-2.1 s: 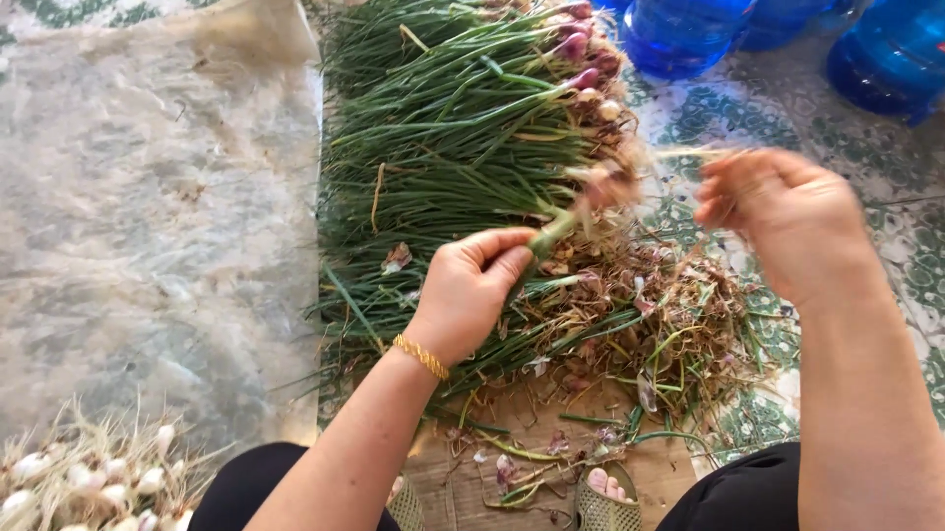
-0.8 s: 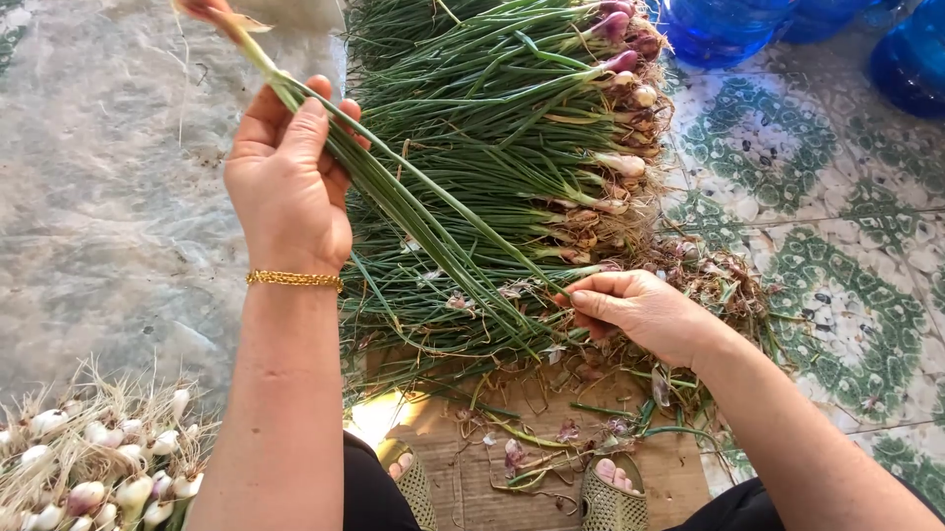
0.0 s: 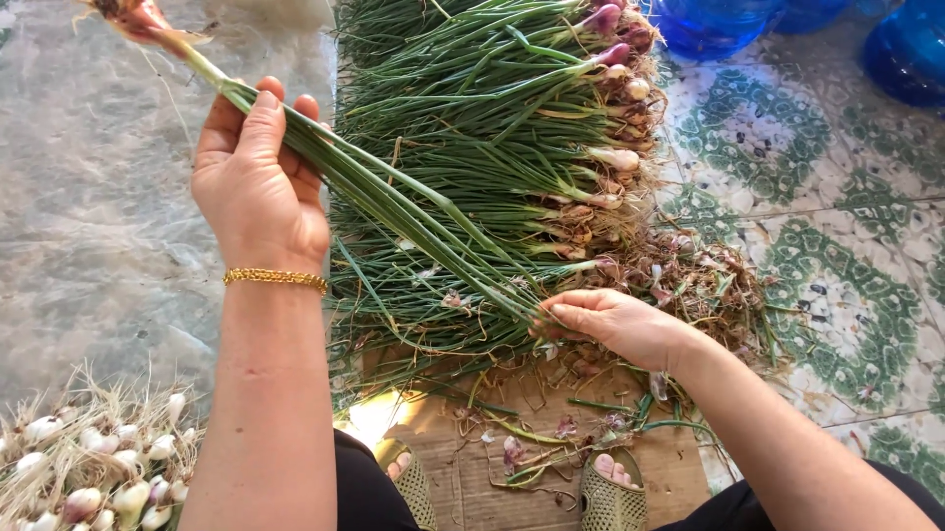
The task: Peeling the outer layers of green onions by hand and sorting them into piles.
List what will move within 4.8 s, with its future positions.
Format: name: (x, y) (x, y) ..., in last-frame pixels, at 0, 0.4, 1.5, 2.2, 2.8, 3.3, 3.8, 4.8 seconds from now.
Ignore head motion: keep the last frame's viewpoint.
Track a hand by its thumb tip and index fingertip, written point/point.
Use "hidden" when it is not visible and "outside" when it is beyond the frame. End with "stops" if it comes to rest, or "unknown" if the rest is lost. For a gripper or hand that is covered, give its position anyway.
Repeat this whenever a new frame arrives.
green onion with a single bulb: (337, 162) (327, 162) (424, 190) (546, 255) (550, 266) (553, 263) (560, 268) (564, 281)
left hand: (271, 96)/(249, 90) (249, 91)/(226, 85) (420, 132)/(415, 124) (551, 273)/(559, 239) (543, 296)/(566, 226) (560, 280)/(567, 239) (568, 279)/(573, 234) (569, 282)/(575, 233)
right hand: (553, 310)/(533, 315) (571, 307)/(567, 329) (585, 305)/(608, 316) (643, 193)/(627, 209) (589, 224)/(589, 209) (664, 218)/(643, 201) (591, 239)/(585, 251) (584, 255)/(580, 268)

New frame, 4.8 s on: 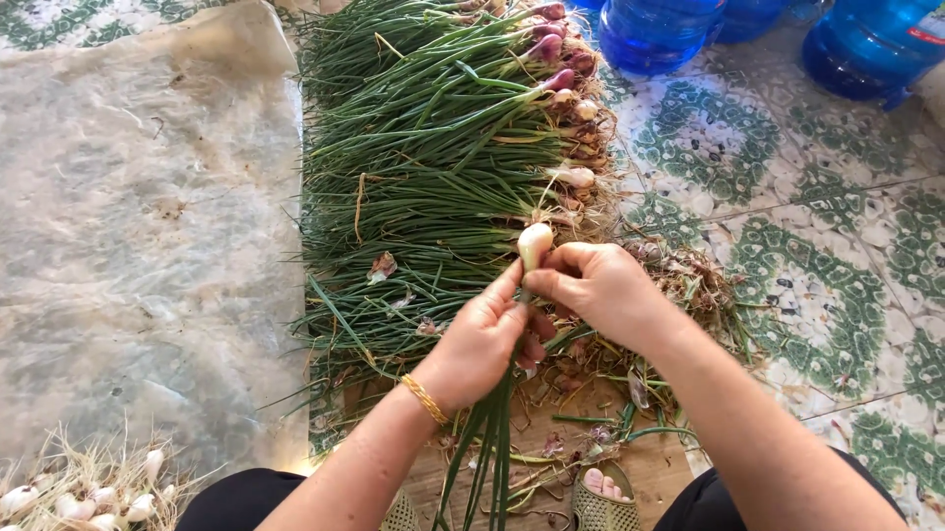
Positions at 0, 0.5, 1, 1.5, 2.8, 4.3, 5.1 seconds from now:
left hand: (526, 304)/(529, 254) (512, 296)/(523, 247) (530, 314)/(518, 250) (523, 319)/(511, 254) (535, 310)/(529, 251) (515, 295)/(525, 242) (519, 285)/(525, 249)
right hand: (536, 276)/(535, 288) (584, 229)/(572, 236) (539, 270)/(537, 276) (534, 259)/(536, 244) (558, 250)/(551, 243) (560, 241)/(556, 240) (532, 265)/(533, 258)

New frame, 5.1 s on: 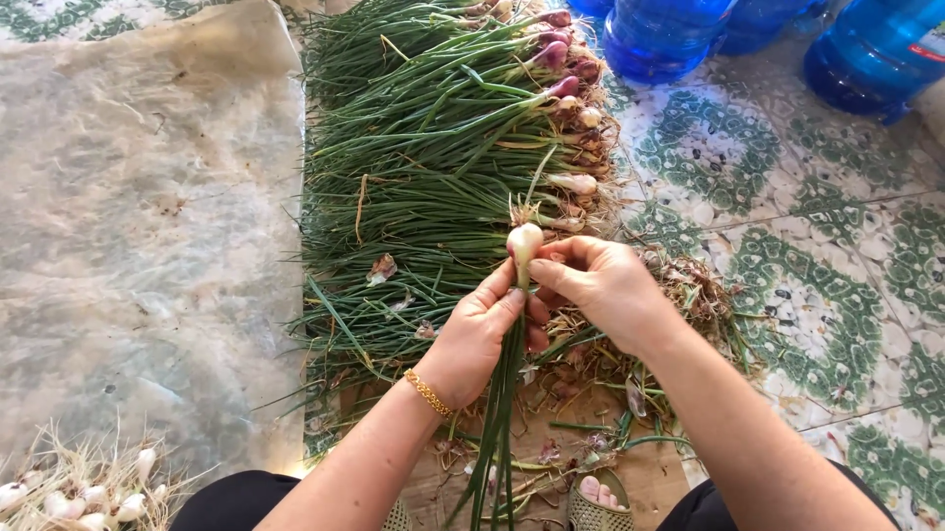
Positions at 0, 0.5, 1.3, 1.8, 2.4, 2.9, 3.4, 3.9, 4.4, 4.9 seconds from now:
green onion with a single bulb: (518, 307) (403, 250) hidden hidden hidden hidden hidden hidden hidden hidden
green onion bunch with two bulbs: hidden hidden (475, 313) (480, 306) (538, 254) (547, 262) (476, 177) (414, 190) (394, 185) (392, 194)
left hand: (521, 292)/(527, 255) (391, 208)/(390, 167) outside unknown
right hand: (534, 272)/(535, 265) (607, 216)/(603, 203) (615, 265)/(611, 262) (554, 290)/(548, 283) (601, 230)/(598, 216) (577, 245)/(603, 192) (483, 280)/(488, 267) (472, 302)/(467, 260) (525, 310)/(525, 335) (585, 229)/(576, 216)

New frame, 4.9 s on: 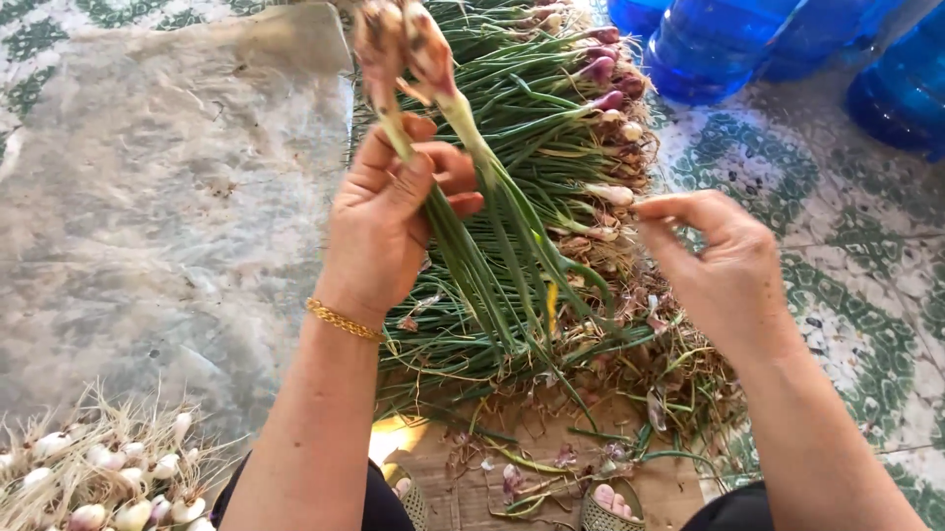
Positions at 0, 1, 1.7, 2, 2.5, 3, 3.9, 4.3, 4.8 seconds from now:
green onion bunch with two bulbs: (461, 184) (484, 262) (527, 288) (531, 286) (529, 285) (530, 293) (549, 310) (550, 304) (533, 274)
left hand: (422, 152)/(429, 136) (515, 225)/(502, 189) (533, 251)/(536, 206) (553, 282)/(533, 198) (546, 264)/(532, 205) (558, 289)/(544, 229) (545, 277)/(553, 257) (558, 292)/(556, 273) (494, 239)/(495, 240)
right hand: (638, 232)/(629, 219) (568, 276)/(550, 274) (570, 261)/(557, 262) (580, 267)/(568, 262) (574, 278)/(558, 282) (574, 258)/(564, 255) (540, 290)/(550, 246) (552, 277)/(559, 237) (607, 273)/(609, 242)

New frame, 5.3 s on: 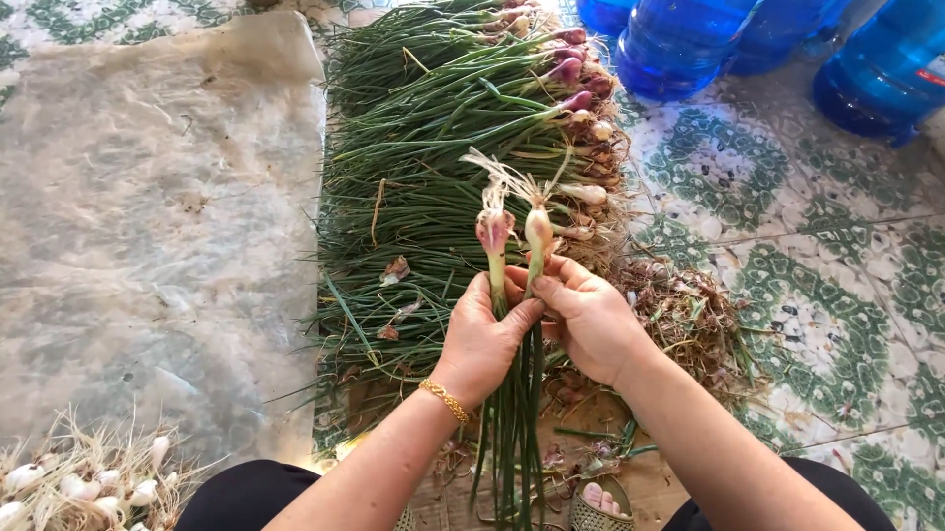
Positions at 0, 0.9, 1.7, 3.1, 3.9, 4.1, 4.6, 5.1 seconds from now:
green onion bunch with two bulbs: (517, 310) (511, 323) (523, 319) (518, 318) (518, 302) (516, 302) (516, 302) (501, 280)
left hand: (545, 299)/(526, 294) (533, 314)/(538, 304) (539, 314)/(553, 298) (555, 327)/(545, 270) (530, 321)/(519, 291) (532, 320)/(521, 296) (518, 316)/(511, 298) (515, 292)/(507, 284)
right hand: (531, 273)/(527, 256) (728, 206)/(711, 205) (628, 216)/(617, 230) (550, 291)/(535, 280) (575, 257)/(577, 258) (620, 238)/(615, 231) (545, 257)/(548, 272) (607, 257)/(590, 241)

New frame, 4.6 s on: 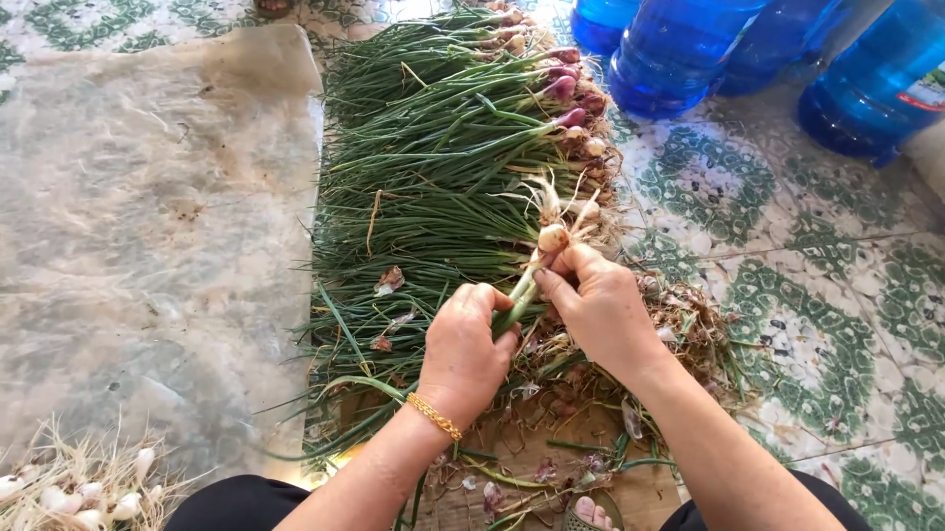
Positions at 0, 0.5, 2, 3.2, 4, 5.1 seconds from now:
green onion bunch with two bulbs: (511, 313) (496, 290) (506, 301) (521, 301) (512, 303) (508, 300)
left hand: (513, 326)/(505, 309) (510, 303)/(502, 295) (512, 318)/(508, 304) (528, 316)/(530, 303) (518, 316)/(521, 296) (516, 314)/(519, 295)
right hand: (539, 268)/(543, 284) (601, 269)/(584, 253) (554, 274)/(551, 289) (549, 267)/(549, 284) (553, 263)/(544, 282) (538, 287)/(537, 302)

